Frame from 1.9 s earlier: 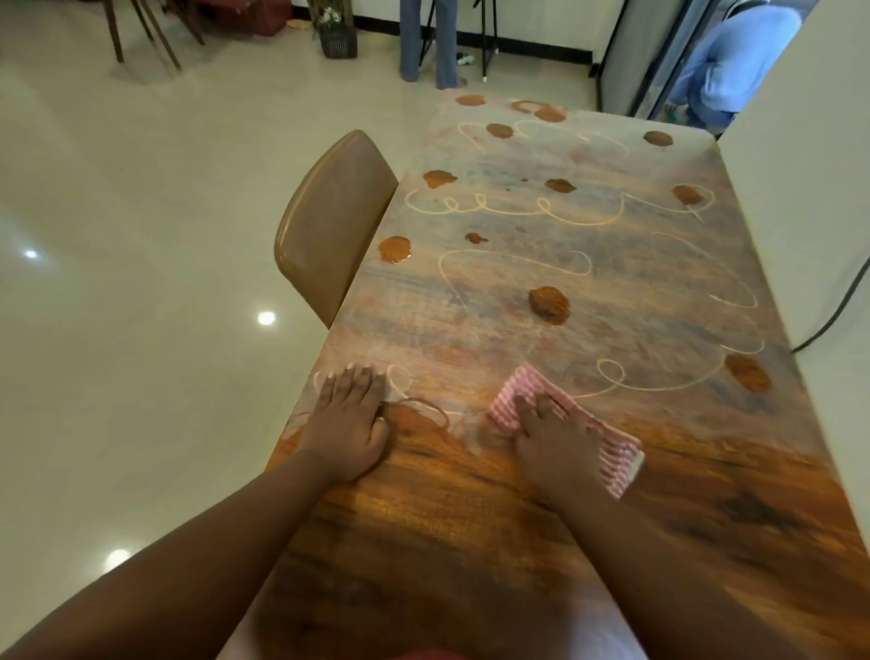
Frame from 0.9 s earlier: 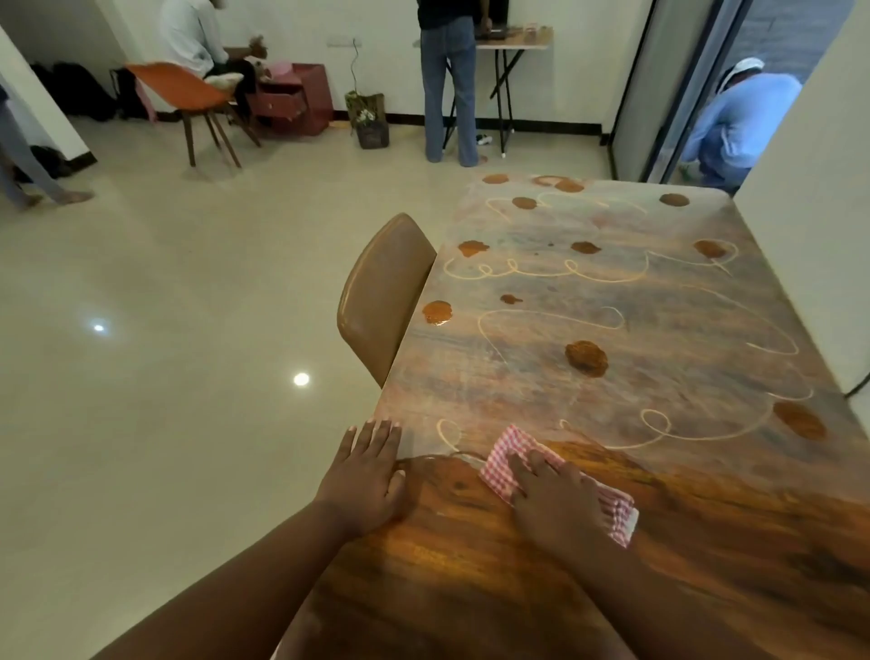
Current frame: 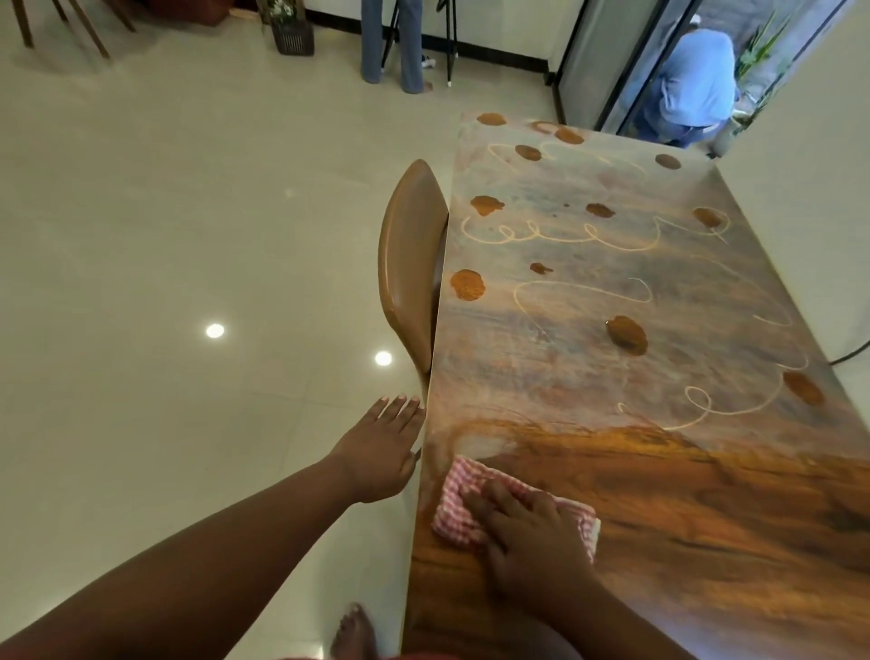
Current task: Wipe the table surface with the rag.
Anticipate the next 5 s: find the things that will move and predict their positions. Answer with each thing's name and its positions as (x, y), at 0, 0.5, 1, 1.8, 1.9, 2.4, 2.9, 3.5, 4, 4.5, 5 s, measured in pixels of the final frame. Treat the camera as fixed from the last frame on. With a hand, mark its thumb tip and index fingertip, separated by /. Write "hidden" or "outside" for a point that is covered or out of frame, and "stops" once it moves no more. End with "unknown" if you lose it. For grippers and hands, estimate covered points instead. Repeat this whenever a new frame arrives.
red and white checkered rag: (514, 510) (500, 509) (521, 492) (495, 407) (501, 418) (501, 389) (577, 431) (699, 490) (719, 477) (737, 436) (797, 447)
left hand: (418, 445)/(423, 399) (396, 440)/(406, 396) (396, 431)/(418, 393) (440, 421)/(430, 373) (443, 413)/(425, 364) (465, 409)/(422, 371) (469, 409)/(422, 370) (482, 416)/(431, 374) (657, 446)/(634, 391) (741, 433)/(695, 379) (783, 439)/(735, 383)
right hand: (480, 529)/(469, 478) (467, 530)/(454, 482) (487, 506)/(481, 459) (454, 420)/(443, 386) (474, 443)/(453, 409) (475, 409)/(456, 382) (554, 450)/(534, 413) (668, 492)/(653, 450) (693, 483)/(676, 444) (710, 436)/(692, 404) (768, 444)/(753, 412)

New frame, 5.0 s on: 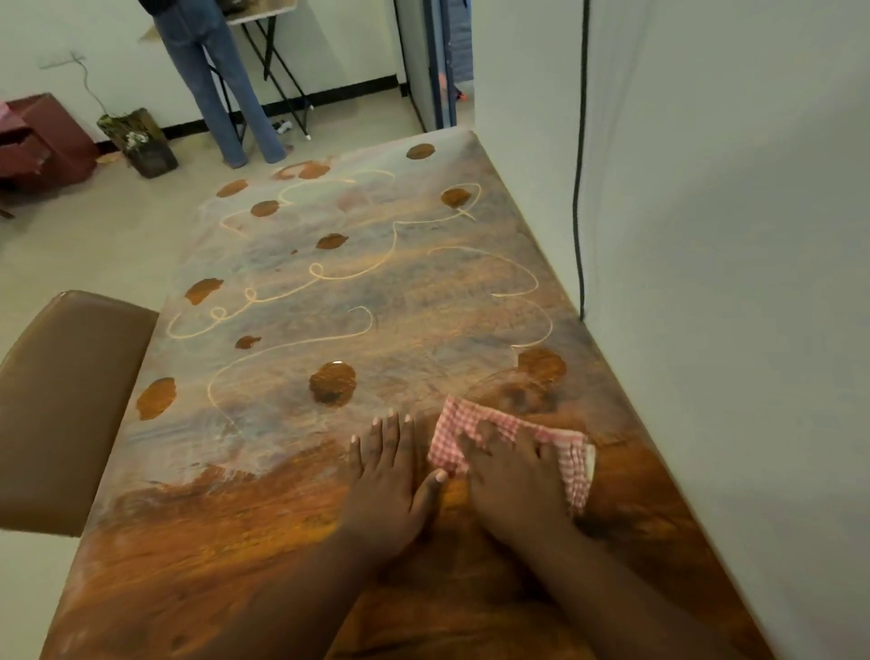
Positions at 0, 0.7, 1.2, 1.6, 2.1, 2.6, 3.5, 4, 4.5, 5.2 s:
red and white checkered rag: (511, 453) (604, 409) (585, 388) (513, 376) (456, 417) (367, 552) outside (72, 653) (64, 634) outside
left hand: (440, 471)/(407, 411) (453, 435)/(422, 377) (415, 453)/(377, 398) (353, 484)/(309, 430) (265, 536)/(228, 474) (141, 595)/(154, 505) outside/(30, 590) (13, 556)/(49, 469) (104, 522)/(155, 456) (139, 575)/(214, 523)
right hand: (468, 466)/(462, 426) (557, 401)/(593, 358) (520, 385)/(555, 347) (478, 389)/(469, 357) (411, 439)/(412, 401) (324, 574)/(326, 518) outside (41, 636)/(71, 577) (16, 637)/(51, 597) outside

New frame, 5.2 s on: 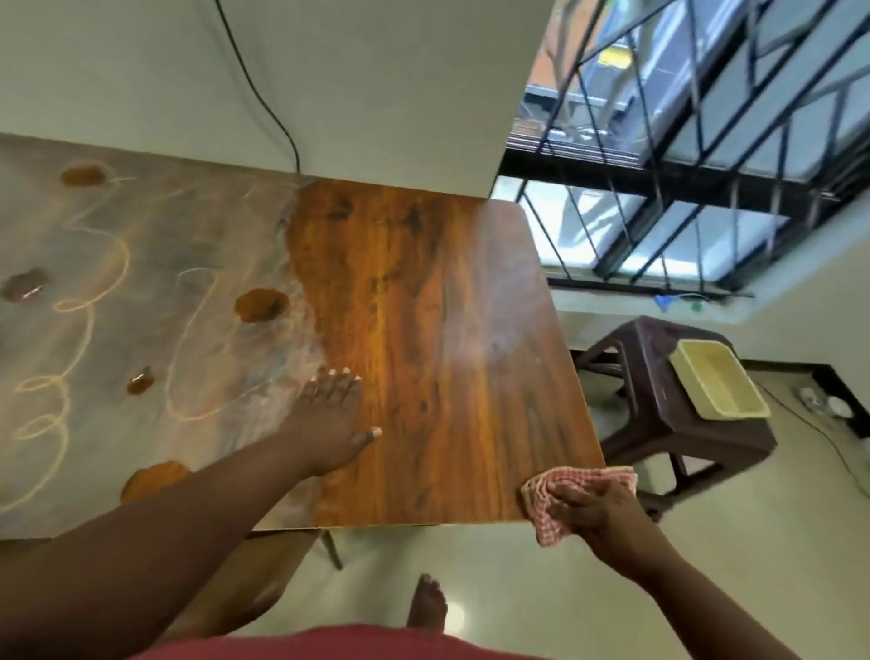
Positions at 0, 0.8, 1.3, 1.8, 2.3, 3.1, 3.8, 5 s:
red and white checkered rag: (574, 498) (362, 491) (285, 441) (263, 448) (249, 488) (317, 394) (295, 360) (321, 281)
left hand: (379, 423)/(356, 372) (208, 421)/(172, 382) (100, 502)/(40, 471) (102, 456)/(72, 420) (119, 427)/(101, 385) (193, 401)/(169, 365) (213, 316)/(182, 286) (218, 280)/(186, 259)
right hand: (566, 519)/(547, 506) (334, 540)/(308, 521) (248, 474)/(224, 460) (227, 464)/(212, 461) (207, 514)/(193, 501) (287, 398)/(266, 392) (263, 382)/(241, 370) (296, 285)/(279, 281)

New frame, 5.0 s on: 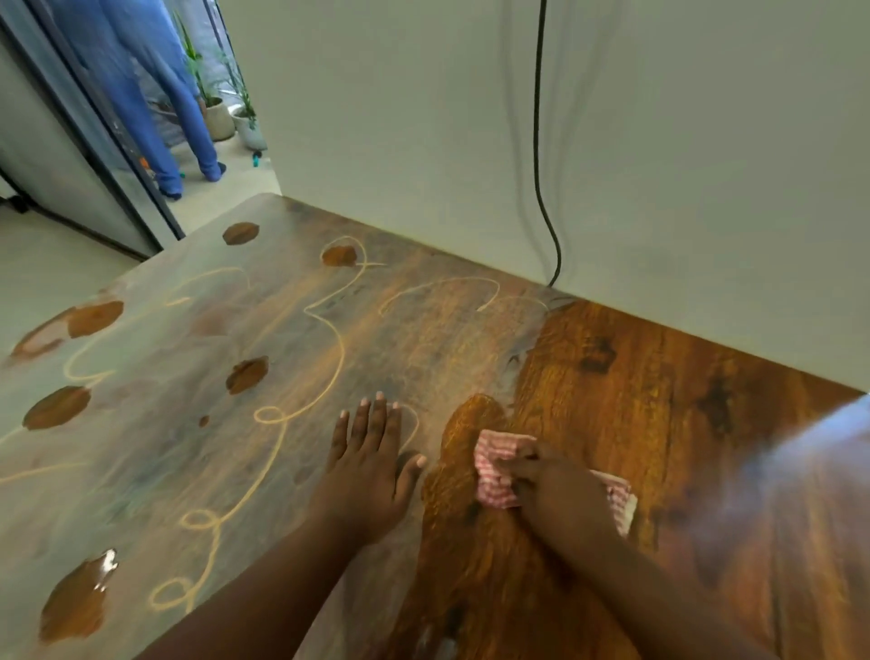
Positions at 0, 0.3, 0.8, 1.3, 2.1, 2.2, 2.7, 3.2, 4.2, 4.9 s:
red and white checkered rag: (551, 483) (535, 395) (537, 346) (553, 307) (529, 296) (501, 301) (484, 358) (442, 430) outside outside
left hand: (419, 454)/(394, 400) (449, 378)/(425, 340) (451, 375)/(428, 336) (454, 375)/(426, 332) (453, 376)/(423, 334) (453, 376)/(422, 334) (449, 385)/(422, 336) (375, 481)/(338, 415) (261, 657)/(229, 560) outside/(155, 576)
right hand: (513, 475)/(491, 456) (501, 388)/(486, 370) (507, 341)/(490, 328) (523, 306)/(508, 289) (497, 290)/(494, 280) (464, 299)/(459, 284) (427, 368)/(419, 351) (397, 442)/(377, 415) outside outside

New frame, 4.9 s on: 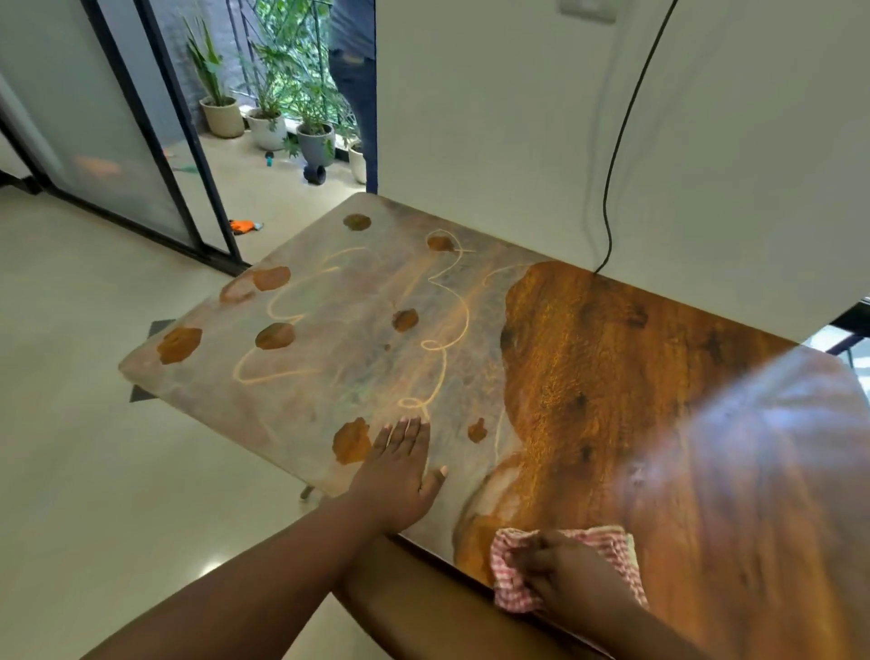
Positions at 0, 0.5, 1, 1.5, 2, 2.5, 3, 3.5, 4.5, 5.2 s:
red and white checkered rag: (567, 570) (539, 566) (536, 522) (545, 481) (500, 532) (466, 533) (447, 527) (446, 513) (449, 457) (505, 401)
left hand: (442, 462)/(424, 416) (439, 458)/(428, 413) (450, 445)/(440, 402) (452, 439)/(435, 395) (413, 446)/(404, 400) (368, 428)/(371, 383) (345, 417)/(358, 377) (370, 389)/(384, 351) (401, 348)/(417, 320) (458, 317)/(467, 294)
right hand: (521, 568)/(502, 550) (499, 531)/(494, 524) (500, 495)/(487, 486) (511, 452)/(496, 440) (453, 564)/(447, 554) (415, 528)/(414, 520) (402, 518)/(402, 509) (401, 501)/(405, 491) (430, 442)/(428, 421) (498, 375)/(500, 365)

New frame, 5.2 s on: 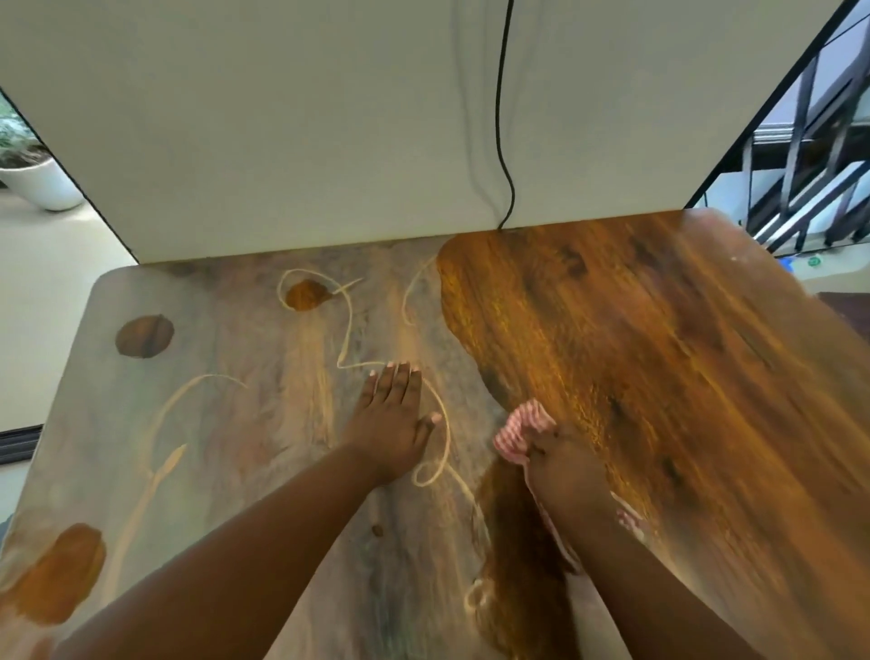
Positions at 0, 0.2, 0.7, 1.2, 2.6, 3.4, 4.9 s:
red and white checkered rag: (564, 479) (526, 474) (507, 430) (479, 353) (418, 255) (436, 287) (521, 483)
left hand: (433, 409)/(413, 363) (419, 368)/(400, 330) (427, 331)/(405, 296) (411, 323)/(391, 289) (412, 330)/(386, 281) (411, 333)/(387, 285) (376, 497)/(344, 403)
right hand: (531, 450)/(516, 429) (480, 463)/(462, 439) (469, 423)/(452, 406) (439, 343)/(428, 328) (394, 258)/(376, 250) (409, 294)/(388, 286) (476, 477)/(459, 440)

